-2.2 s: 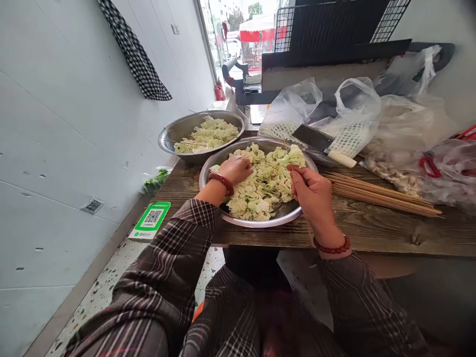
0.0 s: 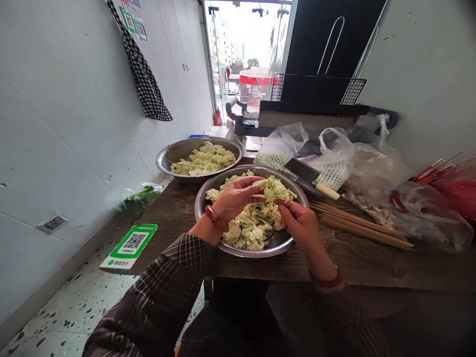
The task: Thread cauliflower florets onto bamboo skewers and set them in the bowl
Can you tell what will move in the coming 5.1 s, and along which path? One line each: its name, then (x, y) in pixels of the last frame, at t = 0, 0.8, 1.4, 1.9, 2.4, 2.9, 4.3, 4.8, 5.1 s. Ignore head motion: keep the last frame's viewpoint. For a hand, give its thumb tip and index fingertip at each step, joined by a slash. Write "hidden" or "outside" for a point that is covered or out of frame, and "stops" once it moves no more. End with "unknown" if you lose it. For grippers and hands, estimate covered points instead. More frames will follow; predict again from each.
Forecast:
slender cauliflower floret: (265, 186) (257, 177) (257, 179) (261, 181) (262, 182) (264, 183) (273, 192) (271, 192) hidden
left hand: (264, 186)/(266, 181) (257, 179)/(256, 175) (257, 181)/(258, 178) (262, 183)/(263, 181) (262, 184)/(264, 183) (265, 186)/(266, 186) (271, 186)/(270, 193) (269, 180)/(270, 184) (255, 187)/(255, 187)
right hand: (279, 206)/(272, 203) (277, 208)/(271, 215) (276, 209)/(273, 220) (279, 208)/(272, 207) (281, 208)/(273, 207) (281, 206)/(274, 205) (275, 207)/(269, 214) (282, 204)/(275, 210) (288, 204)/(280, 200)

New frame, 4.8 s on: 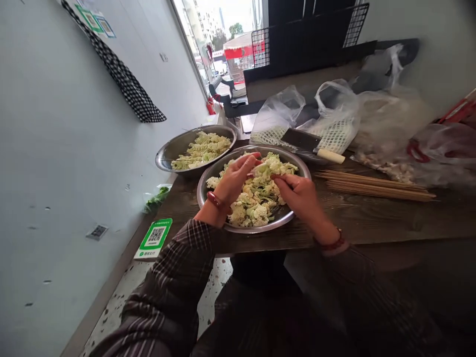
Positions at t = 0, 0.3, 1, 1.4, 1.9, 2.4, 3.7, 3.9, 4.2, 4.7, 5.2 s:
bamboo skewer with cauliflower: (271, 175) (275, 173) (277, 172) (276, 172) (272, 175) (264, 183) (265, 181) (265, 181) (265, 180) (266, 181) (269, 179)
broad cauliflower floret: hidden hidden (240, 178) (247, 162) (245, 165) (242, 155) (242, 154) (243, 154) (246, 154) (250, 158) (258, 160)
left hand: (256, 158)/(261, 161) (246, 168)/(248, 167) (238, 172)/(234, 175) (252, 148)/(244, 154) (246, 154)/(249, 157) (237, 154)/(236, 156) (239, 155)/(236, 158) (241, 156)/(238, 159) (243, 158)/(240, 161) (245, 161)/(243, 163) (255, 166)/(251, 167)
right hand: (275, 179)/(271, 186) (281, 178)/(274, 176) (283, 178)/(275, 175) (281, 176)/(274, 176) (277, 179)/(273, 180) (269, 190)/(265, 191) (268, 188)/(265, 188) (269, 188)/(266, 189) (269, 187)/(271, 199) (269, 187)/(281, 203) (272, 185)/(272, 194)

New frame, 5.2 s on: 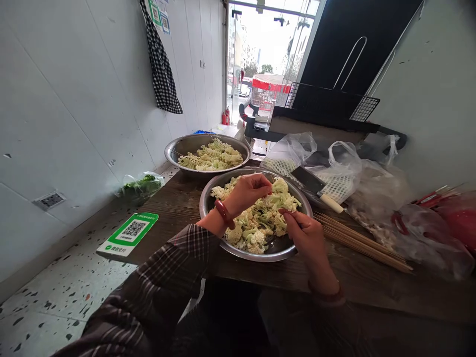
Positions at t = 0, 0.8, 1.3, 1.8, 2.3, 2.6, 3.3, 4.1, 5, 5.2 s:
bamboo skewer with cauliflower: (281, 207) (275, 207) (277, 207) (283, 204) (286, 199) (290, 201) (290, 201) (293, 203) stops
broad cauliflower floret: (279, 186) (271, 180) (274, 183) (284, 182) (290, 179) (290, 177) (292, 177) (297, 178) (304, 187) (302, 184)
left hand: (274, 191)/(270, 191) (270, 177)/(269, 188) (275, 182)/(268, 194) (280, 180)/(281, 182) (297, 190)/(281, 173) (298, 189)/(287, 180) (297, 182)/(281, 170) (303, 185)/(290, 174) (301, 183)/(296, 190) (281, 172)/(281, 178)
right hand: (284, 214)/(279, 222) (281, 216)/(273, 212) (281, 217)/(273, 211) (286, 212)/(278, 207) (287, 209)/(279, 204) (289, 209)/(280, 211) (293, 209)/(283, 218) (296, 211)/(287, 220) (299, 214)/(288, 210) (300, 213)/(290, 207)

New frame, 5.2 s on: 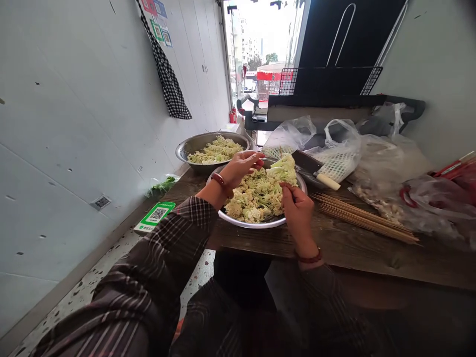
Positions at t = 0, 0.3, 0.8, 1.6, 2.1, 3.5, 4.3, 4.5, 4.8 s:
bamboo skewer with cauliflower: (283, 179) (283, 180) (283, 181) (282, 181) (272, 185) (267, 188) stops
small cauliflower floret: hidden hidden hidden (245, 171) (249, 159) (246, 159) stops
left hand: (265, 153)/(268, 159) (258, 173)/(257, 174) (240, 184)/(246, 185) (246, 173)/(250, 165) (253, 156)/(248, 157) (248, 159)/(246, 152) (243, 153)/(245, 156) (245, 156)/(246, 156) (247, 159)/(243, 157)
right hand: (285, 187)/(279, 184) (283, 189)/(279, 186) (285, 188)/(281, 185) (283, 189)/(279, 186) (273, 192)/(269, 191) (270, 195)/(266, 196) (269, 195)/(264, 197) (269, 194)/(265, 198) (268, 195)/(266, 202)

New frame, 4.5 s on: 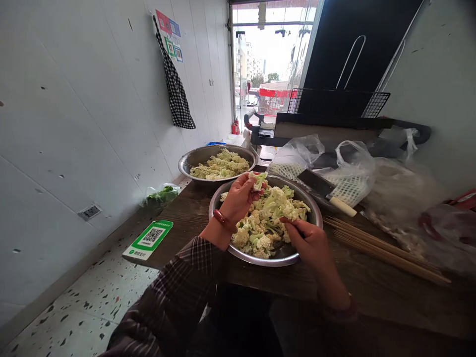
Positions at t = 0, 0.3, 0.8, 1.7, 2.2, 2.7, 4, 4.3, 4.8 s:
bamboo skewer with cauliflower: (280, 214) (280, 215) (280, 216) (282, 218) (282, 215) (285, 216) (294, 211) stops
small cauliflower floret: (259, 180) (258, 182) (257, 186) (260, 186) (269, 192) (268, 193) hidden hidden hidden
left hand: (259, 177)/(259, 177) (261, 181)/(256, 178) (259, 180)/(257, 180) (262, 181)/(261, 185) (274, 189)/(267, 197) (264, 179)/(271, 185) (260, 213)/(258, 206) (250, 225)/(248, 224) (265, 180)/(254, 187)
right hand: (285, 223)/(278, 225) (285, 224)/(280, 231) (284, 225)/(281, 234) (283, 226)/(292, 243) (285, 223)/(292, 241) (289, 222)/(283, 226) (299, 218)/(291, 216) stops

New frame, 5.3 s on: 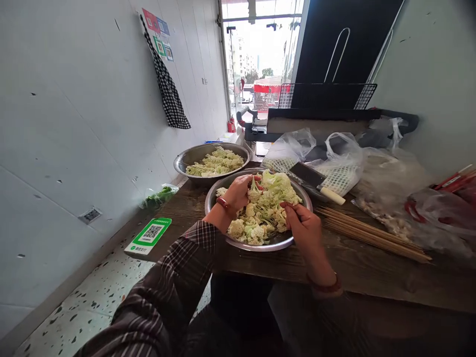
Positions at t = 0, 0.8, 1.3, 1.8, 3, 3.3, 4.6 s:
bamboo skewer with cauliflower: (282, 199) (278, 202) (276, 204) (279, 200) (270, 225) stops
long-stemmed cauliflower floret: (254, 189) (255, 179) (253, 173) (255, 175) (250, 177) (249, 177) (248, 183)
cleaver with pale handle: hidden hidden hidden hidden (312, 178) (308, 182) (263, 183)
left hand: (258, 176)/(259, 180) (249, 172)/(244, 175) (245, 172)/(241, 175) (247, 172)/(242, 176) (250, 175)/(242, 174) (251, 176)/(245, 167) (258, 180)/(261, 183)
right hand: (286, 207)/(278, 207) (283, 209)/(277, 210) (279, 210)/(275, 213) (283, 207)/(278, 211) (320, 192)/(318, 183) (315, 196)/(316, 182) (273, 192)/(261, 174)

